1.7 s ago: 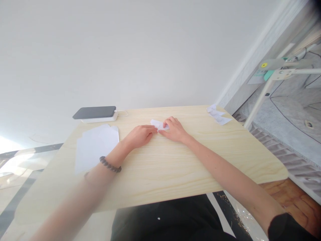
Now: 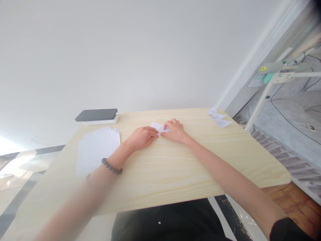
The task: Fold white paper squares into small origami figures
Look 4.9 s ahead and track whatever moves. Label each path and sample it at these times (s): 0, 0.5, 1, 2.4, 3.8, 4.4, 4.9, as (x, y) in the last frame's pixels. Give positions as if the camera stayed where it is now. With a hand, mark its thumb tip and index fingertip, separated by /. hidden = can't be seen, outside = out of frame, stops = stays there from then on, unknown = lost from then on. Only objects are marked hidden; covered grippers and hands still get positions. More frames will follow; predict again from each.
right hand: (162, 133)/(165, 130) (173, 130)/(169, 126) (165, 133)/(167, 129) (171, 131)/(167, 126) (169, 129)/(167, 124) (165, 133)/(164, 126) (170, 129)/(166, 122)

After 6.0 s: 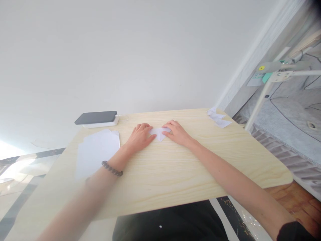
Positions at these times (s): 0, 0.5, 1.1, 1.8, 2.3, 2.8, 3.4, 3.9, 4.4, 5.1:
left hand: (155, 136)/(154, 129) (156, 136)/(155, 128) (156, 136)/(155, 128) (156, 136)/(157, 127) (155, 136)/(158, 129) (155, 135)/(156, 133) (156, 136)/(157, 135) stops
right hand: (164, 133)/(162, 128) (164, 132)/(164, 127) (164, 132)/(164, 127) (164, 132)/(163, 128) (166, 131)/(162, 129) (166, 134)/(165, 132) (164, 136)/(163, 136) (165, 133)/(162, 134) (164, 135)/(161, 135) (165, 136)/(163, 137)

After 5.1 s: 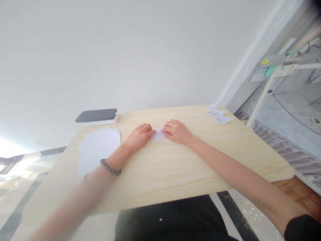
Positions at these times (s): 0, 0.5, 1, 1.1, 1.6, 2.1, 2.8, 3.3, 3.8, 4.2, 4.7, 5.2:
small folded white origami paper: (158, 135) (158, 135) (157, 135) (157, 135) (158, 136) (158, 134) (158, 134) (158, 134) (158, 134) (159, 132) (163, 130) (157, 131)
left hand: (152, 135)/(156, 133) (150, 138)/(156, 136) (153, 134)/(152, 134) (153, 134)/(153, 131) (156, 133)/(154, 132) (158, 132)/(155, 130) (157, 131)/(155, 129) (156, 131)/(155, 128) (157, 132)/(155, 128) (156, 131)/(155, 127) (156, 134)/(159, 127) (156, 131)/(154, 126)
right hand: (165, 132)/(163, 133) (167, 134)/(165, 135) (164, 133)/(164, 133) (165, 133)/(164, 133) (165, 132)/(165, 132) (161, 132)/(162, 129) (161, 132)/(162, 130) (161, 132)/(162, 131) (160, 133)/(162, 130) (163, 130)/(165, 128) (166, 127)/(168, 126) (160, 130)/(164, 129)

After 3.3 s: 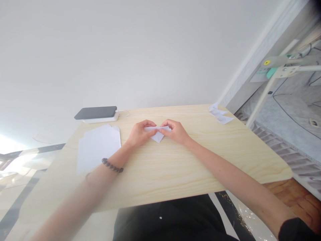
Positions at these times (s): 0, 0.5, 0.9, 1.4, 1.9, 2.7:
small folded white origami paper: (158, 133) (159, 133) (159, 131) (163, 129) (157, 130) (155, 129)
right hand: (161, 131)/(162, 129) (161, 131)/(162, 129) (163, 129)/(165, 127) (167, 126)/(168, 124) (161, 129)/(165, 128) (164, 129)/(160, 122)

